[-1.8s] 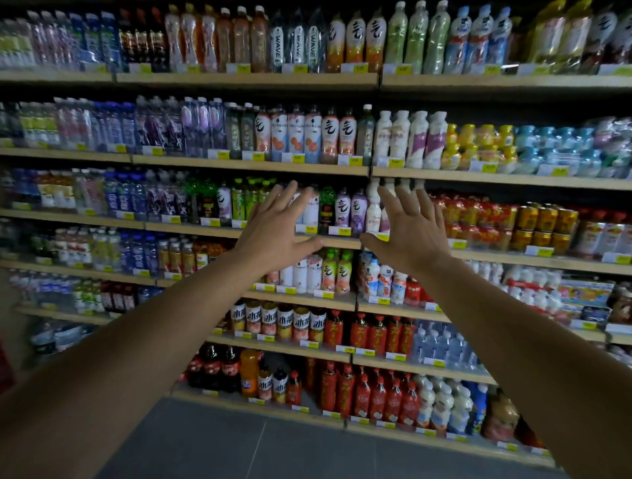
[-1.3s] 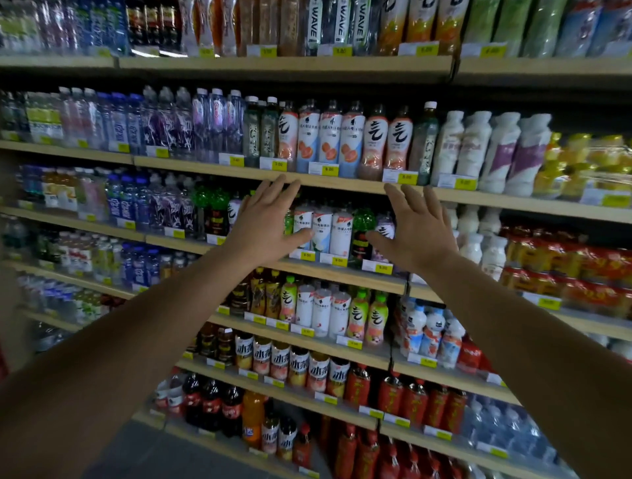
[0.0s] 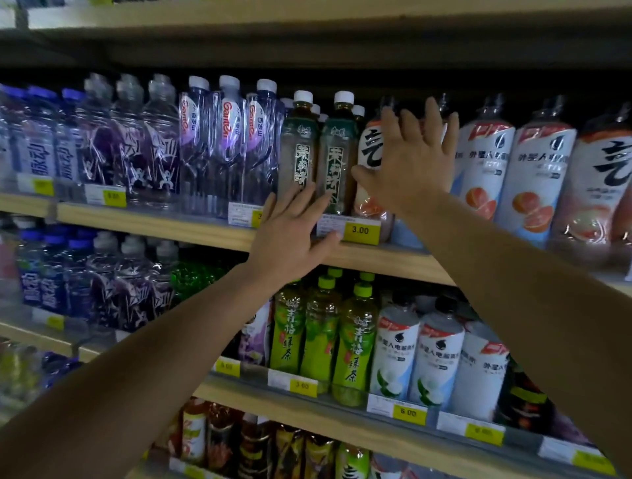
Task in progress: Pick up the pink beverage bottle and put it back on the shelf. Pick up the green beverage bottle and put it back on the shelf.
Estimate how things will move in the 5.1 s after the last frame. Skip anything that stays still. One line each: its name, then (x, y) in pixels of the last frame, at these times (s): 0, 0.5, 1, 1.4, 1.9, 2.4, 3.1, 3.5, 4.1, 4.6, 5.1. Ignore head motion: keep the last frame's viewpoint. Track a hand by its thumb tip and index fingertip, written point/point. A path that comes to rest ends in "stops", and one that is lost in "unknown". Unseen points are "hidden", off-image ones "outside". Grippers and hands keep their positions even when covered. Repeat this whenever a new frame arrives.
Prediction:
pink peach drink bottle with black cap: (371, 163) (350, 158) (397, 107) outside outside outside outside outside stops
left hand: (338, 231)/(327, 193) (335, 235)/(327, 204) (348, 242)/(343, 208) (514, 267)/(497, 218) (628, 291)/(593, 242) (619, 292)/(586, 242) (613, 296)/(585, 241) (610, 298)/(590, 241) outside outside outside
right hand: (354, 165)/(392, 104) (345, 186)/(357, 119) (393, 143)/(430, 43) (624, 182)/outside outside outside outside outside outside outside outside

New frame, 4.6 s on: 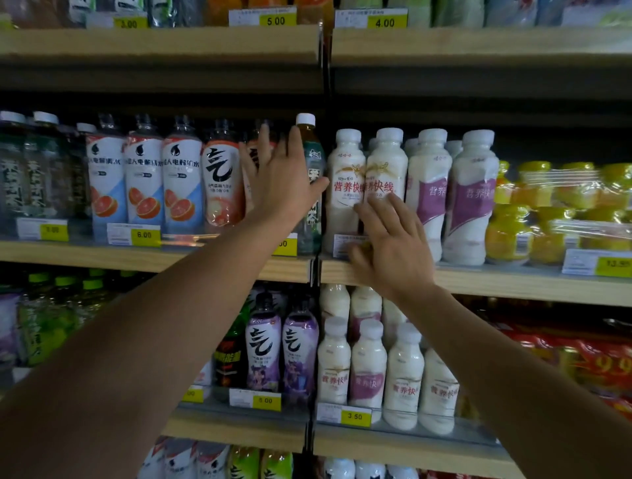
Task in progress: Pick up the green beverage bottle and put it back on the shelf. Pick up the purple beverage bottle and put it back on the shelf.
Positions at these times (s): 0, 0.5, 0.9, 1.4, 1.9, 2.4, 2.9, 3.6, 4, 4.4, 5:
green jasmine tea bottle with white cap: (310, 183) (326, 167) (170, 145) outside outside (66, 167) (87, 177) (87, 177) (87, 177) (87, 177) hidden
left hand: (326, 175)/(291, 126) (334, 185)/(310, 126) (182, 138)/(113, 79) outside outside (70, 160)/(34, 116) (77, 159)/(63, 121) (45, 178)/(44, 143) outside outside outside
right hand: (354, 244)/(363, 205) (352, 242)/(361, 203) (266, 238)/(289, 198) (62, 254)/(77, 199) (76, 265)/(105, 220) (87, 265)/(106, 219) (84, 265)/(106, 219) (78, 268)/(94, 222) outside/(25, 280) outside/(5, 303) outside

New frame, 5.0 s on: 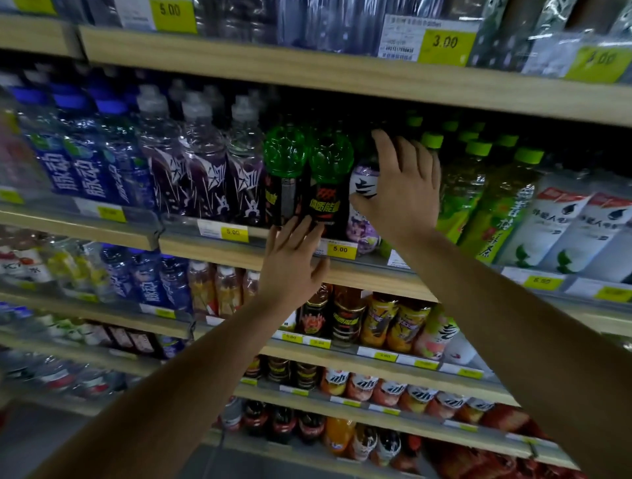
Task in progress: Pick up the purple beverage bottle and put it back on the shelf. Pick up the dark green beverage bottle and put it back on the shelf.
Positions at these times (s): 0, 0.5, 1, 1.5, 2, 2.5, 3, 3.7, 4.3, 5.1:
purple grape drink bottle with black cap: (363, 205) (358, 198) (389, 186) (591, 258) outside outside outside outside outside outside
left hand: (324, 256)/(316, 227) (323, 261)/(318, 231) (337, 265)/(329, 231) (488, 300)/(472, 257) (620, 324)/(590, 280) outside/(627, 285) (631, 321)/(622, 284) (628, 323)/(624, 286) (617, 328)/(623, 287) outside
right hand: (355, 196)/(381, 134) (348, 214)/(373, 171) (391, 196)/(431, 140) (610, 263)/outside outside outside outside outside outside outside

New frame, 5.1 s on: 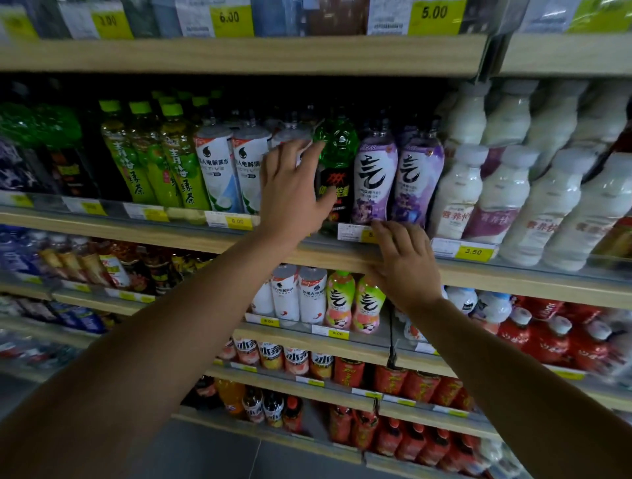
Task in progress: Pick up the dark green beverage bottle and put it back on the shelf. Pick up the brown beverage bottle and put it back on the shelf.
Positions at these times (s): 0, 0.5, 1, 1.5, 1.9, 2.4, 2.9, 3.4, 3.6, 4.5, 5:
dark green bottle with black label: (337, 170) (337, 170) (334, 165) (334, 166) (308, 157) (142, 226) (45, 162) (94, 146) (103, 146) (124, 159) (124, 159)
left hand: (331, 185)/(314, 147) (346, 167)/(330, 105) (348, 176)/(309, 118) (349, 172)/(306, 119) (318, 161)/(257, 99) (131, 224)/(78, 169) (22, 157)/outside (76, 145)/(28, 98) (84, 148)/(42, 94) (83, 158)/(65, 111) (61, 253)/(69, 219)
right hand: (372, 265)/(382, 222) (368, 269)/(381, 221) (369, 267)/(383, 222) (370, 269)/(383, 221) (371, 267)/(381, 222) (243, 274)/(251, 227) (150, 249)/(148, 205) (162, 248)/(140, 202) (166, 245)/(142, 202) (146, 243)/(137, 198) (110, 276)/(128, 236)

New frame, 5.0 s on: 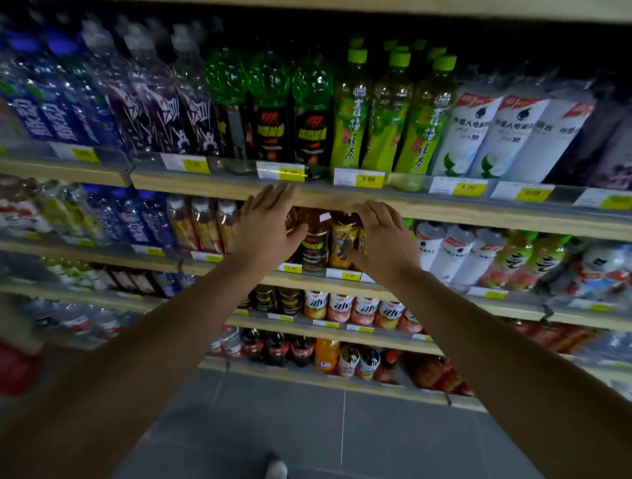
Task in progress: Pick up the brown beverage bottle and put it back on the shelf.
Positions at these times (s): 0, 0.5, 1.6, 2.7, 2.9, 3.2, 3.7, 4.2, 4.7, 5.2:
large brown drink bottle with black cap: (315, 242) (315, 242) (321, 239) (301, 310) (299, 320) (297, 321) (291, 307) (285, 294) (290, 296) (282, 299)
left hand: (306, 222)/(292, 185) (272, 272)/(264, 240) (286, 279)/(283, 257) (280, 313)/(275, 290) (281, 325)/(276, 302) (272, 333)/(267, 310) (269, 329)/(265, 310) stops
right hand: (347, 245)/(359, 204) (312, 271)/(328, 234) (301, 250)/(332, 231) (286, 330)/(305, 317) (283, 340)/(301, 325) (281, 332)/(301, 316) (276, 314)/(294, 300) (271, 302)/(289, 289) (274, 305)/(297, 290) (270, 310)/(285, 294)

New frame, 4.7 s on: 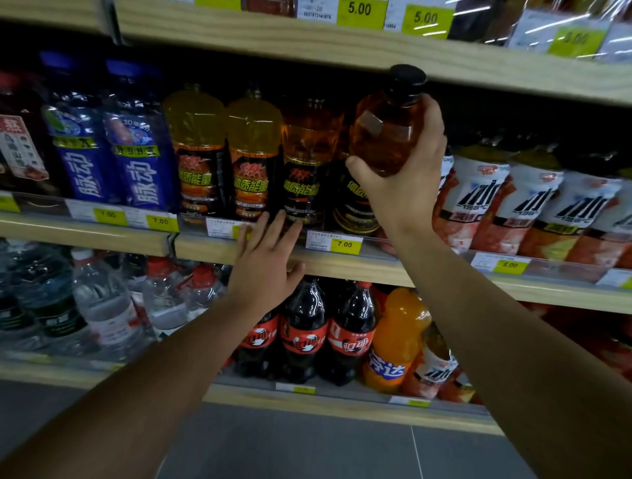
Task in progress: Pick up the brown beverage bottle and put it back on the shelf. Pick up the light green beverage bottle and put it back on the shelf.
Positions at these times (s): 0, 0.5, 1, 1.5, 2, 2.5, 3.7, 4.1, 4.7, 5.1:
large brown drink bottle with black cap: (383, 150) (362, 159) (383, 171) (367, 167) (362, 169) (366, 167) (366, 167) hidden hidden hidden
left hand: (301, 262)/(293, 222) (299, 264)/(293, 222) (299, 266)/(293, 224) (298, 265)/(293, 222) (298, 266)/(293, 221) (318, 250)/(311, 208) outside outside outside outside
right hand: (354, 157)/(422, 101) (339, 176)/(389, 114) (359, 185)/(421, 139) (348, 159)/(395, 118) (367, 159)/(388, 115) (383, 182)/(397, 134) outside outside outside outside

